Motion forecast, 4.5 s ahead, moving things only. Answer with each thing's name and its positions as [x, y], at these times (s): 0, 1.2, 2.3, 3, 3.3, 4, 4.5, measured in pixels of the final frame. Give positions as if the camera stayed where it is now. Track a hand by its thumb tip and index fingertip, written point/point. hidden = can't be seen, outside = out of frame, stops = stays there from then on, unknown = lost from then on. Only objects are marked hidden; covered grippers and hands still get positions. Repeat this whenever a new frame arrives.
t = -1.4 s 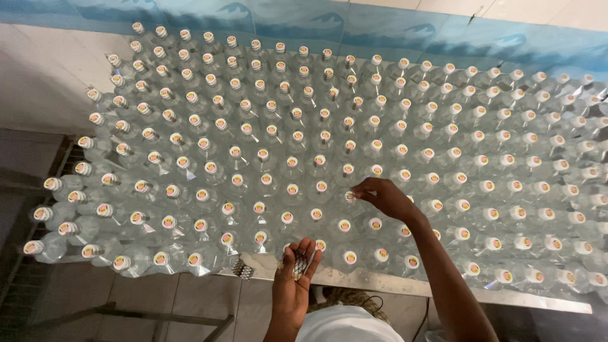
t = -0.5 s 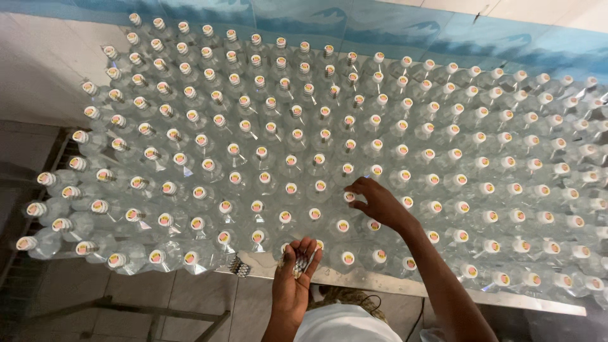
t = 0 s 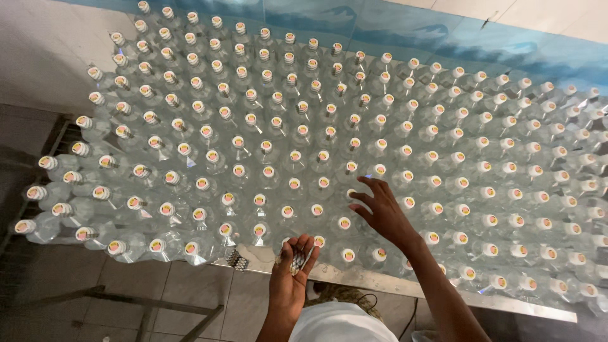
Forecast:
stack of clear printed shrink seals: [297, 260] [305, 249] [300, 259] [300, 261] [304, 261] [306, 262] [323, 261]
clear shrink seal: hidden [310, 244] [342, 221] stops
left hand: [285, 246]/[296, 242] [298, 239]/[316, 226] [284, 246]/[297, 242] [286, 248]/[297, 244] [291, 247]/[303, 243] [293, 250]/[304, 246] [315, 246]/[330, 232]
right hand: [353, 207]/[351, 197] [312, 254]/[311, 241] [345, 220]/[341, 215] [349, 228]/[349, 218] [341, 232]/[347, 219] [343, 231]/[337, 215] [328, 261]/[326, 246]

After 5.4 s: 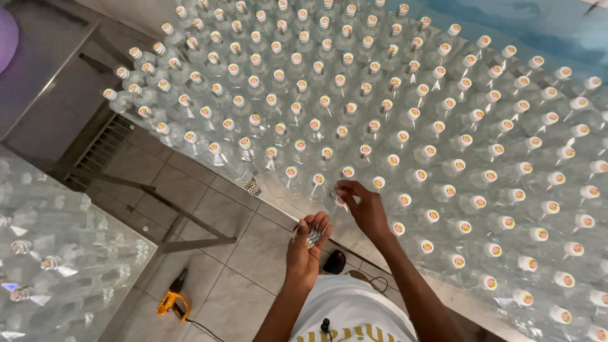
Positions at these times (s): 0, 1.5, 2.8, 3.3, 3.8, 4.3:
stack of clear printed shrink seals: [313, 235] [299, 208] [302, 220] [307, 218] [305, 222] [310, 219]
clear shrink seal: [335, 194] hidden [341, 206] stops
clear shrink seal: hidden [302, 199] [470, 13] [463, 25] stops
left hand: [302, 223]/[312, 220] [297, 189]/[315, 187] [292, 210]/[302, 205] [295, 208]/[305, 205] stops
right hand: [340, 193]/[339, 186] [306, 204]/[312, 196] [473, 13]/[474, 9] [463, 27]/[461, 25] [453, 38]/[459, 28] [452, 39]/[457, 35]

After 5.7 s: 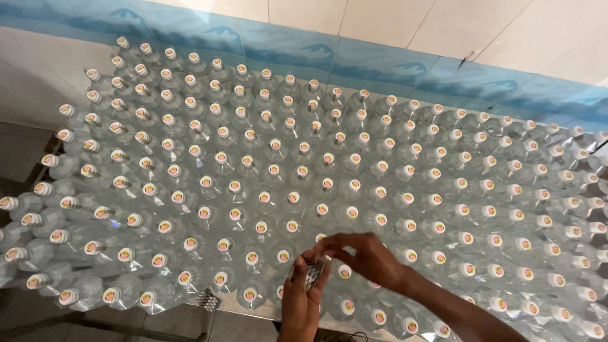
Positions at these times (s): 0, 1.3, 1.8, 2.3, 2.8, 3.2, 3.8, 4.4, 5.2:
stack of clear printed shrink seals: [312, 275] [298, 287] [291, 294] [289, 295] [310, 275] [321, 284] [305, 286] [297, 288] [293, 292]
clear shrink seal: [318, 258] [362, 115] stops
clear shrink seal: hidden hidden hidden hidden [313, 267] [324, 276] [372, 132] [366, 137] [365, 138]
left hand: [298, 261]/[311, 254] [282, 274]/[293, 267] [276, 280]/[287, 273] [274, 284]/[285, 277] [297, 265]/[308, 249] [309, 267]/[324, 254] [287, 274]/[301, 263] [281, 277]/[293, 266] [277, 284]/[289, 273]
right hand: [327, 252]/[320, 244] [362, 123]/[361, 105] [360, 124]/[360, 104] [361, 124]/[362, 102] [312, 278]/[312, 254] [325, 272]/[318, 261] [372, 132]/[372, 127] [370, 137]/[366, 132] [361, 147]/[361, 134]

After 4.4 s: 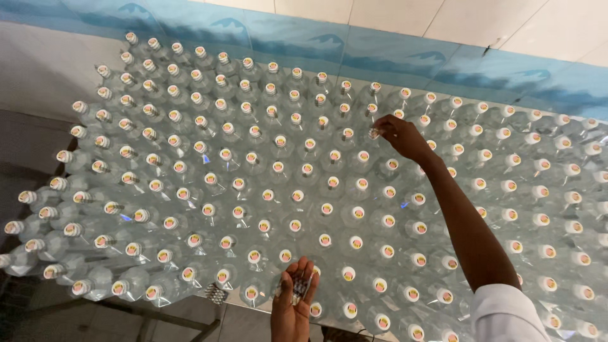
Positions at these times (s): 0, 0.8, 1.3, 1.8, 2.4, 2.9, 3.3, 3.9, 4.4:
stack of clear printed shrink seals: [299, 287] [295, 290] [302, 280] [322, 290] [302, 286] [296, 287] [297, 287] [289, 298] [302, 303]
clear shrink seal: hidden hidden hidden [317, 276] [351, 176] [364, 150] [365, 155] stops
left hand: [283, 276]/[296, 264] [279, 282]/[292, 271] [285, 272]/[298, 255] [311, 273]/[326, 256] [286, 275]/[300, 265] [279, 280]/[293, 268] [281, 280]/[294, 269] [273, 290]/[288, 277] [292, 284]/[313, 263]
right hand: [380, 131]/[376, 126] [371, 142]/[371, 128] [336, 218]/[330, 210] [325, 279]/[320, 268] [357, 180]/[349, 175] [370, 147]/[363, 144] [366, 160]/[361, 146] [361, 169]/[358, 144] [309, 295]/[302, 285]

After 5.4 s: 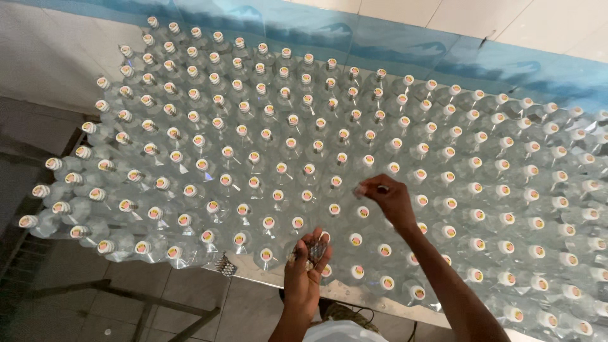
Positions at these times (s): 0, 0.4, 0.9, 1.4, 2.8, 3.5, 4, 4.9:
stack of clear printed shrink seals: [315, 252] [311, 254] [309, 255] [310, 257] [308, 262] stops
clear shrink seal: [360, 191] [368, 155] [364, 155] [367, 154] [369, 160] stops
left hand: [300, 245]/[312, 237] [294, 247]/[306, 238] [293, 247]/[305, 238] [295, 250]/[307, 242] [295, 255]/[306, 247] stops
right hand: [360, 189]/[362, 187] [370, 152]/[371, 150] [364, 152]/[364, 151] [371, 157]/[372, 155] [370, 168]/[370, 156] [367, 170]/[369, 157] [368, 170]/[368, 160] [368, 166]/[363, 157]

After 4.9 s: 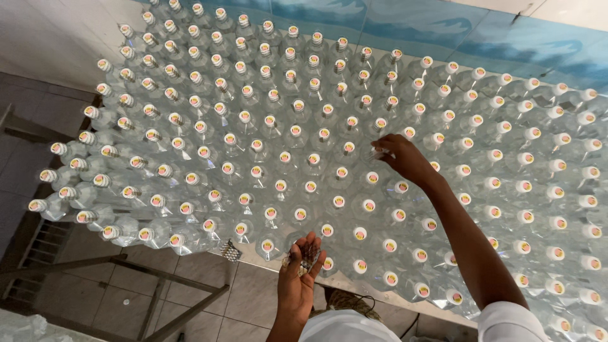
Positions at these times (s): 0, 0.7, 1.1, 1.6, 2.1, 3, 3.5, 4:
stack of clear printed shrink seals: [308, 256] [325, 250] [325, 257] [322, 258] [310, 254] [311, 250] [311, 268] [290, 280]
clear shrink seal: [377, 149] [342, 228] [334, 245] [379, 154] stops
clear shrink seal: hidden hidden hidden hidden hidden hidden [315, 262] [368, 211]
left hand: [294, 248]/[306, 240] [321, 234]/[329, 219] [320, 242]/[333, 241] [312, 243]/[325, 234] [303, 241]/[315, 233] [297, 242]/[309, 232] [300, 257]/[313, 248] [278, 268]/[293, 258]
right hand: [376, 156]/[371, 146] [346, 231]/[347, 235] [341, 244]/[340, 234] [381, 156]/[382, 152] [378, 150]/[379, 140] [350, 211]/[347, 207] [319, 266]/[322, 260] [366, 212]/[369, 208]

